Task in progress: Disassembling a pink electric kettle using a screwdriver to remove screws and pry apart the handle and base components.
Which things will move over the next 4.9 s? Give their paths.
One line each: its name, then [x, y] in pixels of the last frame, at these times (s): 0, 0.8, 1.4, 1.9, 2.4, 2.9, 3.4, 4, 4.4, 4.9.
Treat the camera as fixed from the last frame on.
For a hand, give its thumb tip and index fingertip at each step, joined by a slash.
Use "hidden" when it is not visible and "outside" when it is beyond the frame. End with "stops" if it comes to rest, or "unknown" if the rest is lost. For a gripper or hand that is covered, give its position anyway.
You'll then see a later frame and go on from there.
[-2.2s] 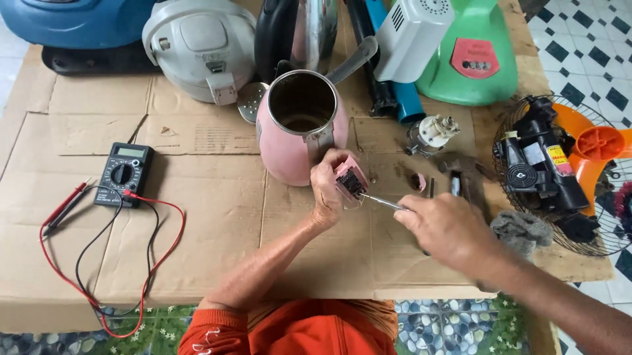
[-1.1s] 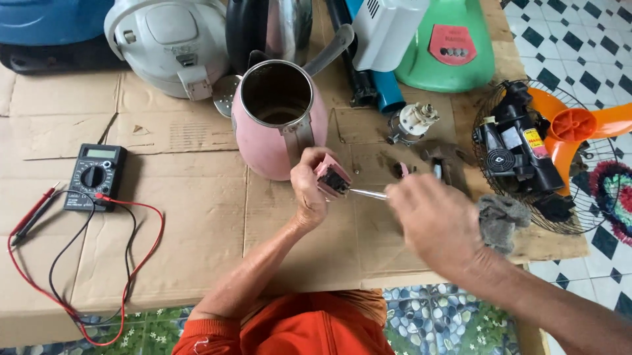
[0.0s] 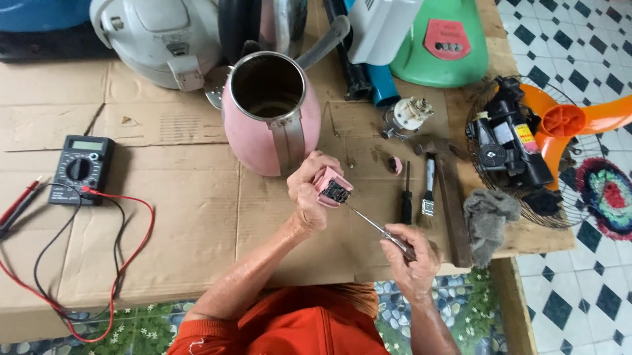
pink kettle handle with black switch: [333, 186] [346, 187] [349, 181] [341, 179] [335, 186] [334, 186] [339, 187] [329, 190] [326, 192] [324, 193]
screwdriver with translucent brown handle: [383, 232] [390, 232] [392, 230] [392, 226] [393, 216] [382, 209] [393, 194] [382, 206] [376, 207] [375, 213]
left hand: [308, 182]/[338, 166] [330, 185]/[353, 165] [335, 177]/[355, 163] [320, 171]/[347, 159] [306, 173]/[346, 167] [311, 179]/[350, 172] [322, 175]/[354, 180] [306, 174]/[344, 176] [302, 179]/[340, 179] [298, 179]/[337, 177]
right hand: [382, 242]/[392, 226] [388, 240]/[399, 230] [391, 237]/[396, 230] [389, 227]/[401, 219] [396, 217]/[404, 209] [383, 212]/[391, 202] [391, 198]/[396, 190] [378, 208]/[382, 192] [380, 209]/[379, 201] [377, 213]/[376, 202]

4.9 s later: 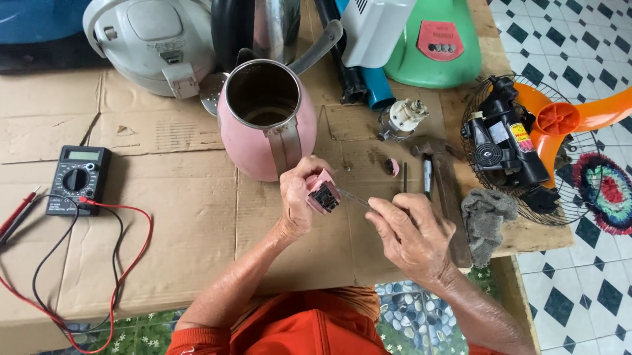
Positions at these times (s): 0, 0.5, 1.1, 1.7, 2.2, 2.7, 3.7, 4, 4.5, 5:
screwdriver with translucent brown handle: [373, 210] [363, 211] [356, 211] [358, 222] [351, 226] [355, 218] [362, 223] [359, 219] [360, 235] [357, 240]
left hand: [296, 178]/[334, 175] [289, 176]/[331, 169] [291, 177]/[312, 178] [298, 195]/[318, 189] [325, 212]/[319, 186] [316, 210]/[308, 178] [329, 218]/[310, 192] [321, 215]/[302, 188] [323, 225]/[301, 195] [328, 224]/[306, 198]
right hand: [375, 210]/[373, 199] [361, 211]/[361, 201] [351, 213]/[353, 206] [354, 222]/[356, 215] [351, 229]/[353, 223] [350, 224]/[356, 211] [359, 231]/[362, 218] [355, 227]/[358, 213] [355, 242]/[359, 226] [353, 246]/[357, 231]

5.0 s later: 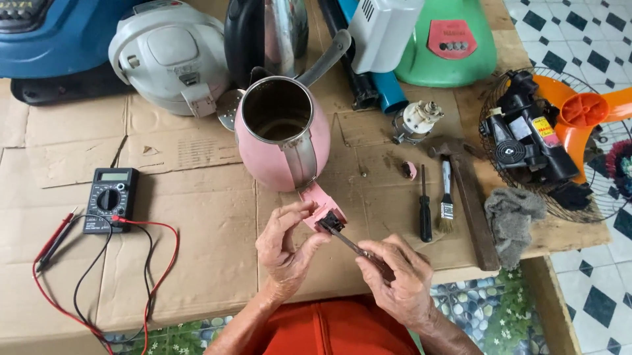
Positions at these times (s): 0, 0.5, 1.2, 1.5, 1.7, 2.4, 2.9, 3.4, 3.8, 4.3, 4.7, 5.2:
pink kettle handle with black switch: [323, 209] [320, 209] [321, 209] [321, 209] [320, 208] [314, 208] [316, 209] [314, 207] [312, 206] [307, 208] [318, 213] [311, 211]
screwdriver with translucent brown handle: [362, 253] [360, 255] [357, 249] [357, 246] [355, 244] [353, 247] [355, 249] [349, 242] [344, 236] [339, 238] [352, 248] [347, 244]
left hand: [332, 239]/[307, 215] [332, 241]/[307, 212] [333, 238]/[305, 209] [331, 235]/[303, 206] [330, 232]/[302, 202] [322, 233]/[295, 204] [327, 236]/[299, 206] [323, 230]/[296, 199] [317, 225]/[295, 199] [312, 229]/[289, 205] [328, 240]/[302, 218] [320, 235]/[298, 214]
right hand: [359, 260]/[361, 245] [358, 261]/[358, 247] [352, 258]/[354, 244] [352, 255]/[351, 243] [352, 252]/[350, 240] [348, 255]/[349, 240] [351, 258]/[352, 241] [346, 250]/[346, 238] [342, 246]/[342, 234] [338, 246]/[335, 237] [349, 256]/[349, 245] [343, 250]/[341, 240]

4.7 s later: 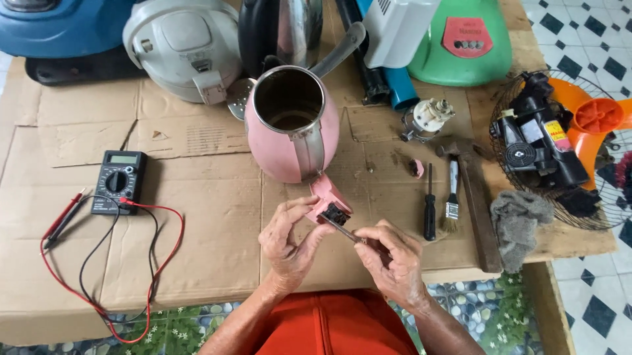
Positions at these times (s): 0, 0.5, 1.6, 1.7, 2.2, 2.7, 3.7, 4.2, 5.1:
pink kettle handle with black switch: [328, 203] [321, 201] [352, 189] [358, 185] [377, 172] [388, 168] [383, 166] [381, 164] [378, 164]
screwdriver with translucent brown handle: [359, 241] [355, 236] [380, 192] [388, 188] [417, 161] [425, 153] [420, 155] stops
left hand: [337, 231]/[312, 207] [328, 226]/[308, 203] [356, 215]/[339, 196] [356, 215]/[344, 191] [407, 227]/[399, 182] [421, 226]/[423, 182] [395, 198]/[410, 170] [397, 203]/[403, 174] [388, 198]/[397, 172]
right hand: [356, 248]/[357, 237] [351, 242]/[350, 232] [356, 211]/[370, 181] [365, 212]/[377, 173] [398, 184]/[396, 148] [417, 179]/[412, 145] [410, 178]/[406, 146] [404, 177]/[403, 145] [398, 181]/[398, 145]

